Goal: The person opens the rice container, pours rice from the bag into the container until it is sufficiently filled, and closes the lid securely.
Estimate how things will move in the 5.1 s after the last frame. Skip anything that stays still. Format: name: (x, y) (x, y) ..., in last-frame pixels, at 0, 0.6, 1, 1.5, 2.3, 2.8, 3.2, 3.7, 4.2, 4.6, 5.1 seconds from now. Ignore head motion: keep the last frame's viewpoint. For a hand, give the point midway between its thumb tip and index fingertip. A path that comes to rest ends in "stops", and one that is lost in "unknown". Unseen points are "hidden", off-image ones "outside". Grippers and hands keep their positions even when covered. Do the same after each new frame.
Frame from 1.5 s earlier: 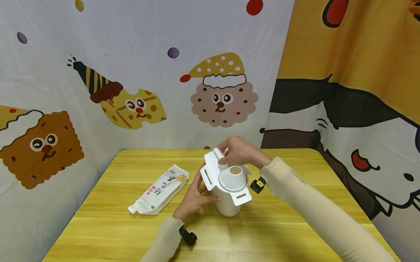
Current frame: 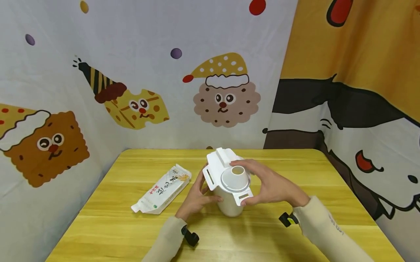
left hand: (216, 180) (216, 181) (216, 181) (216, 181) (213, 180) (207, 169) (209, 169) (210, 169) (212, 169) stops
right hand: (237, 184) (237, 184) (237, 184) (237, 183) (236, 155) (227, 155) (222, 159) stops

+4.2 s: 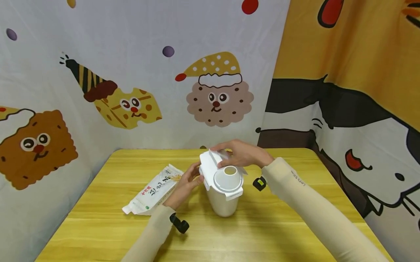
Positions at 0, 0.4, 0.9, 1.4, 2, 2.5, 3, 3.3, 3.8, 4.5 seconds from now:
white plastic rice container: (224, 205) (224, 205) (224, 205) (224, 205) (224, 205) (224, 205) (220, 206) (217, 207) stops
left hand: (206, 169) (207, 168) (207, 170) (204, 165) (214, 157) (222, 158) stops
right hand: (216, 159) (215, 159) (216, 159) (216, 158) (229, 157) (233, 179) (226, 183) (220, 184) (217, 184) (238, 165)

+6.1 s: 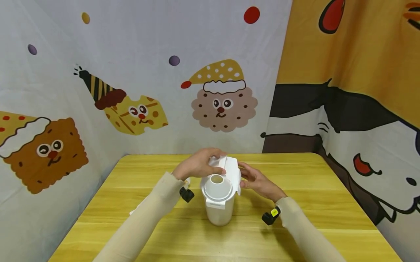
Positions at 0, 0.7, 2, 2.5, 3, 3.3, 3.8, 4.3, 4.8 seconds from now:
left hand: (227, 165) (227, 166) (227, 165) (220, 161) (213, 175) (217, 186) (216, 185) (213, 181) (212, 180)
right hand: (237, 172) (235, 173) (234, 174) (235, 172) (229, 176) (227, 179) stops

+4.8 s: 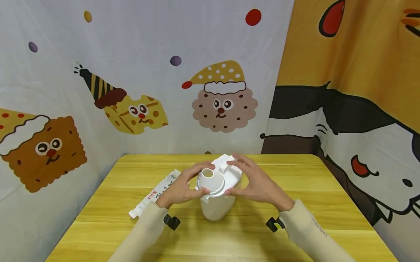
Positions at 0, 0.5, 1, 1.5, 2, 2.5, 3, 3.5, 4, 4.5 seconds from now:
left hand: (213, 180) (212, 180) (212, 179) (209, 174) (208, 170) (208, 169) (209, 169) (207, 166) stops
right hand: (228, 179) (230, 176) (229, 177) (228, 177) (227, 179) (235, 178) (235, 178) (232, 180) (229, 182) (237, 176)

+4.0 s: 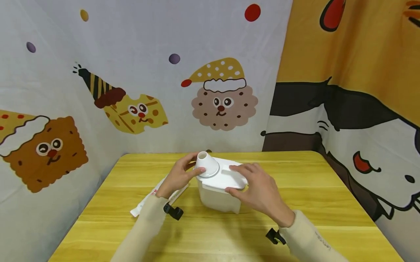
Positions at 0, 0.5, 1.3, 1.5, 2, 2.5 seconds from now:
right hand: (229, 180) (237, 174) (251, 164) (249, 167) (249, 175) (247, 175)

